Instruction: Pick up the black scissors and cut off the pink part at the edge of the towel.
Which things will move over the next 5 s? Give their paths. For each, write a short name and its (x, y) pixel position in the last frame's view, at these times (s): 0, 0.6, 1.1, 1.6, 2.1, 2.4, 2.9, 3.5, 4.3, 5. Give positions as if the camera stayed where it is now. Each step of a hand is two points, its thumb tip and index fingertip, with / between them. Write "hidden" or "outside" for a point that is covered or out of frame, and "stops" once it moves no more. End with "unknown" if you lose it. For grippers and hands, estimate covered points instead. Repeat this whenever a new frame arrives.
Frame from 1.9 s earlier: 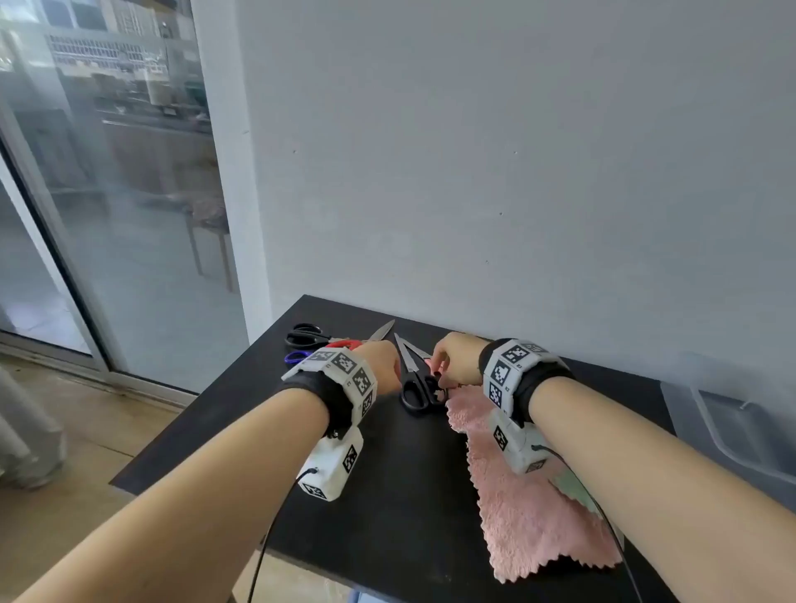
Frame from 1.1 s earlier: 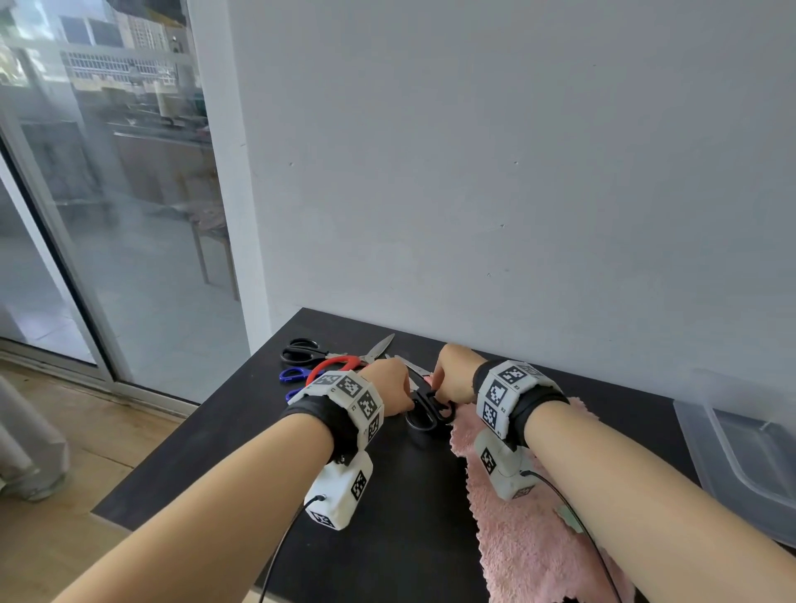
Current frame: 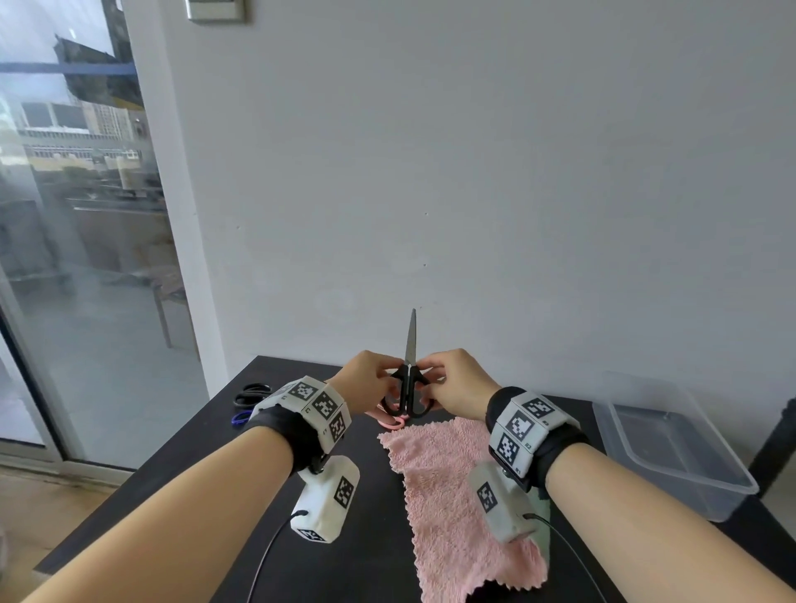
black-handled scissors: (409, 370) (415, 368) (422, 366) (409, 353) (406, 362) (390, 366) (382, 425) (371, 488) (415, 423) (438, 389)
pink and green towel: (455, 500) (455, 500) (455, 500) (455, 500) (455, 500) (455, 500) (455, 500) (459, 483) (476, 457) (468, 443)
left hand: (390, 383)/(412, 381) (378, 371)/(399, 373) (387, 354)/(378, 365) (391, 358)/(390, 368) (406, 364)/(406, 364) (391, 368)/(391, 364) (381, 427)/(385, 421) (372, 484)/(375, 478) (413, 428)/(411, 422) (440, 390)/(432, 388)
right hand: (425, 391)/(408, 372) (455, 393)/(429, 379) (446, 381)/(437, 374) (440, 371)/(430, 362) (427, 384)/(420, 371) (438, 391)/(431, 387) (432, 517)/(428, 492) (474, 576)/(447, 575) (468, 427)/(459, 420) (450, 385)/(450, 393)

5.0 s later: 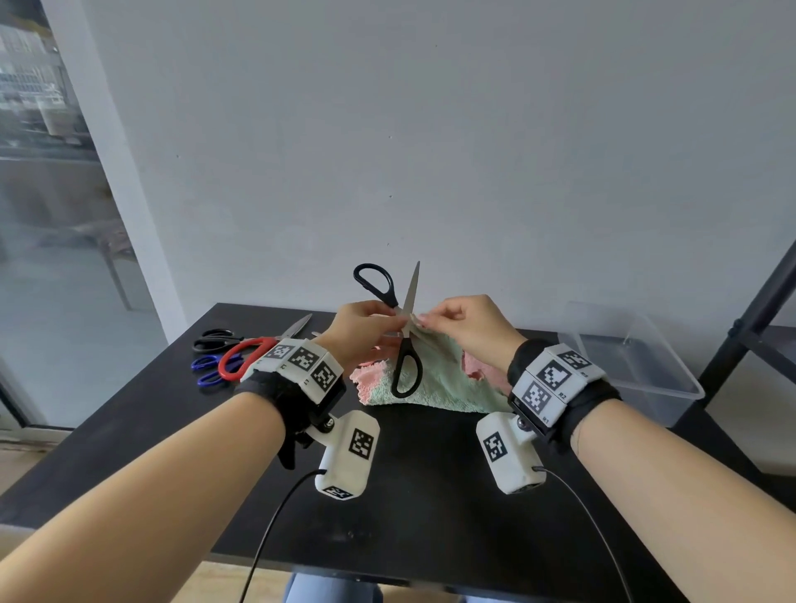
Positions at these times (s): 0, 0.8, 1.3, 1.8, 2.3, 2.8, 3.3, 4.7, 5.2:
black-handled scissors: (405, 318) (409, 313) (409, 310) (396, 310) (411, 329) (413, 326) (409, 326) (365, 290) (380, 293)
pink and green towel: (438, 373) (433, 376) (432, 376) (439, 382) (444, 373) (435, 379) (432, 379) (451, 378) (427, 360)
left hand: (408, 320)/(400, 319) (411, 310)/(405, 311) (407, 306)/(401, 307) (394, 306)/(389, 308) (410, 326)/(405, 327) (414, 325)/(407, 325) (409, 322)/(402, 324) (364, 287)/(362, 288) (379, 292)/(376, 294)
right hand: (418, 313)/(419, 322) (412, 324)/(413, 331) (422, 330)/(421, 338) (436, 349)/(435, 351) (439, 320)/(436, 326) (420, 334)/(418, 334) (415, 333)/(413, 337) (463, 345)/(461, 346) (434, 313)/(421, 318)

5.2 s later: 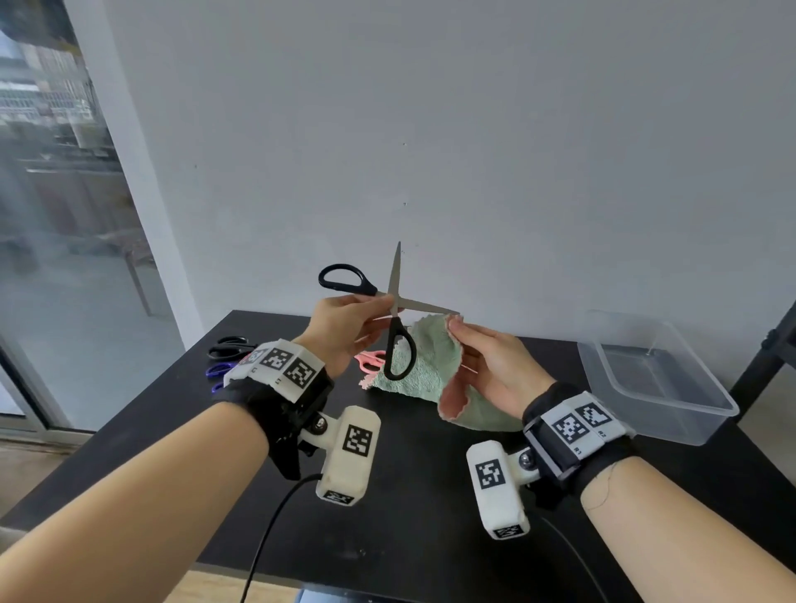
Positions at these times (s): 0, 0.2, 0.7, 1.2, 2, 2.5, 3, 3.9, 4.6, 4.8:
black-handled scissors: (394, 302) (404, 307) (414, 319) (416, 322) (402, 322) (395, 304) (407, 317) (405, 321) (390, 346) (386, 356)
pink and green towel: (442, 369) (439, 375) (440, 382) (435, 388) (444, 379) (440, 378) (431, 385) (443, 383) (453, 379) (454, 380)
left hand: (393, 301)/(389, 303) (403, 307)/(399, 308) (411, 316)/(411, 318) (413, 316)/(415, 320) (400, 319)/(396, 322) (398, 304)/(396, 305) (406, 313)/(409, 317) (403, 321)/(405, 323) (396, 346)/(389, 345) (394, 351)/(385, 354)
right hand: (449, 322)/(436, 327) (435, 317)/(421, 323) (425, 321)/(424, 324) (422, 326)/(416, 326) (446, 325)/(442, 332) (444, 326)/(440, 334) (416, 319)/(406, 323) (447, 324)/(436, 331) (473, 322)/(467, 322) (463, 317)/(458, 318)

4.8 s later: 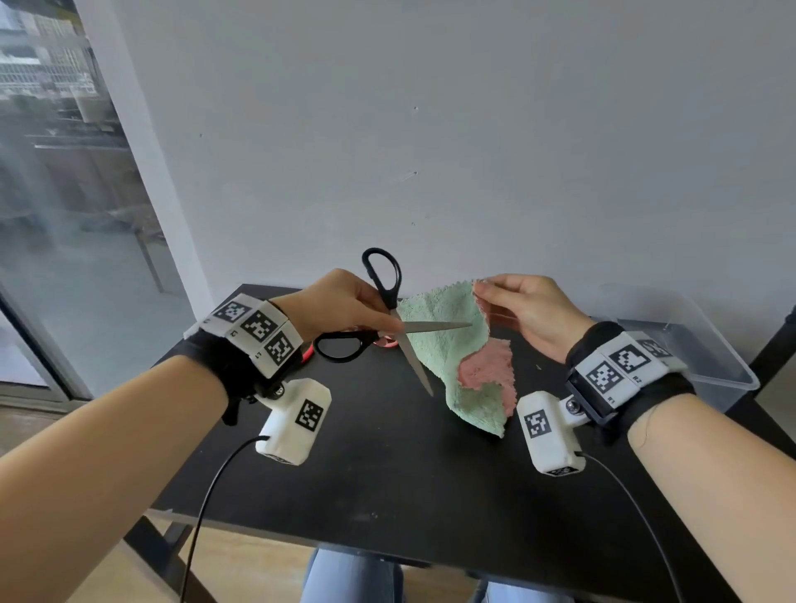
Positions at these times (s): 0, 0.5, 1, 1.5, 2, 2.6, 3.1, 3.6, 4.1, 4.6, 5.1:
black-handled scissors: (397, 327) (385, 320) (397, 328) (400, 325) (402, 329) (389, 333) (391, 355) (406, 340) (405, 338) (396, 340) (375, 330)
pink and green towel: (465, 352) (457, 360) (461, 367) (465, 373) (467, 381) (466, 376) (466, 368) (470, 383) (469, 386) (469, 383) (462, 370)
left hand: (405, 322)/(396, 325) (390, 322)/(389, 320) (400, 329)/(399, 326) (408, 331)/(402, 330) (405, 335)/(399, 333) (389, 336)/(385, 335) (396, 356)/(396, 355) (411, 348)/(408, 342) (411, 342)/(406, 341) (398, 341)/(394, 339) (378, 328)/(375, 329)
right hand: (476, 288)/(471, 290) (436, 291)/(434, 291) (413, 312)/(420, 305) (417, 319)/(415, 320) (413, 341)/(413, 341) (432, 338)/(432, 343) (447, 320)/(446, 320) (412, 339)/(408, 334) (414, 345)/(416, 342) (429, 347)/(432, 347) (446, 335)/(449, 337)

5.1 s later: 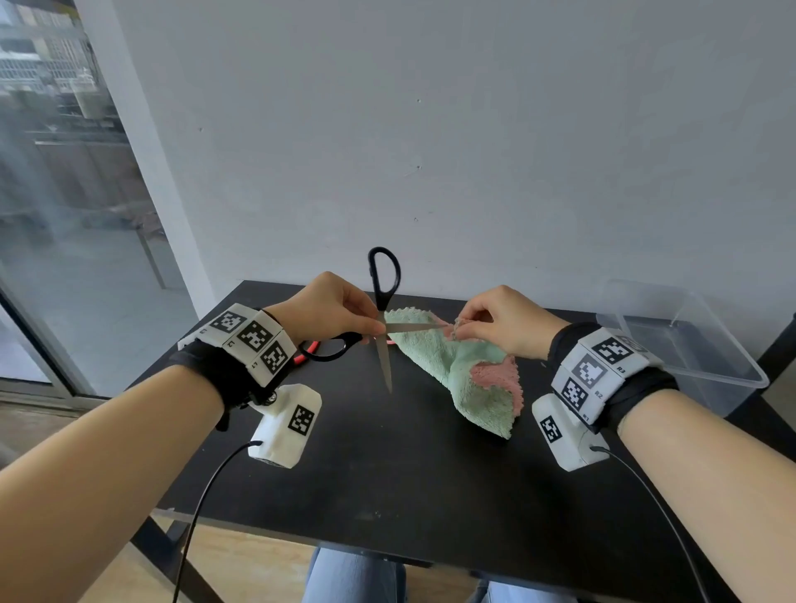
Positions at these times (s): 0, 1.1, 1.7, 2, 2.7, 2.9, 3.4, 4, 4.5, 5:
black-handled scissors: (378, 327) (397, 300) (400, 308) (392, 312) (394, 304) (400, 303) (397, 305) (396, 314) (393, 313) (373, 321)
pink and green towel: (466, 368) (446, 362) (443, 366) (446, 355) (443, 359) (443, 364) (441, 360) (451, 356) (452, 352) (460, 353)
left hand: (381, 326)/(378, 326) (401, 304)/(395, 309) (403, 315)/(398, 319) (395, 319)/(387, 321) (396, 304)/(389, 309) (402, 302)/(395, 308) (399, 311)/(394, 317) (400, 319)/(390, 322) (395, 317)/(390, 321) (380, 317)/(371, 306)
right hand: (450, 332)/(453, 335) (413, 298)/(407, 295) (417, 302)/(409, 305) (434, 295)/(424, 300) (429, 295)/(420, 299) (417, 297)/(408, 300) (418, 296)/(413, 302) (438, 299)/(433, 300) (444, 294)/(440, 296) (458, 293)/(455, 296)

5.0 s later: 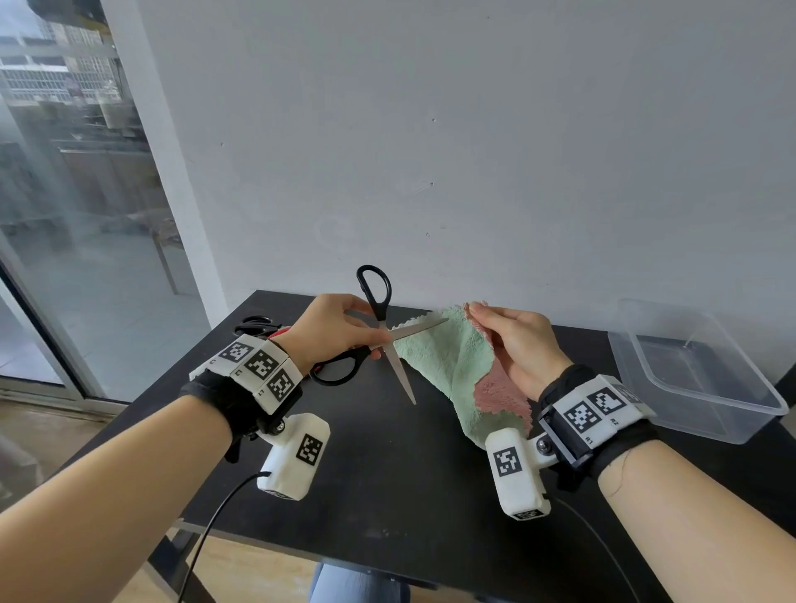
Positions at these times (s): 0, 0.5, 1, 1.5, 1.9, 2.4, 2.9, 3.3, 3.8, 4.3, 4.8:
black-handled scissors: (384, 336) (385, 328) (386, 326) (382, 325) (384, 339) (398, 325) (413, 317) (425, 319) (416, 326) (435, 309) (430, 298)
pink and green towel: (470, 369) (472, 367) (472, 367) (472, 365) (474, 368) (472, 368) (461, 381) (464, 382) (461, 369) (450, 370) (454, 372)
left hand: (392, 332)/(383, 321) (391, 327)/(377, 309) (390, 321)/(393, 321) (389, 340)/(382, 322) (385, 358)/(377, 329) (403, 333)/(398, 324) (421, 324)/(413, 326) (424, 329)/(419, 324) (409, 332)/(410, 327) (409, 311)/(402, 305) (414, 302)/(415, 293)
right hand: (469, 310)/(466, 312) (476, 308)/(473, 310) (477, 310)/(474, 312) (487, 309)/(485, 312) (486, 309)/(485, 312) (469, 307)/(462, 310) (433, 310)/(422, 314) (433, 311)/(426, 318) (445, 305)/(437, 313) (445, 308)/(439, 318) (439, 297)/(427, 307)

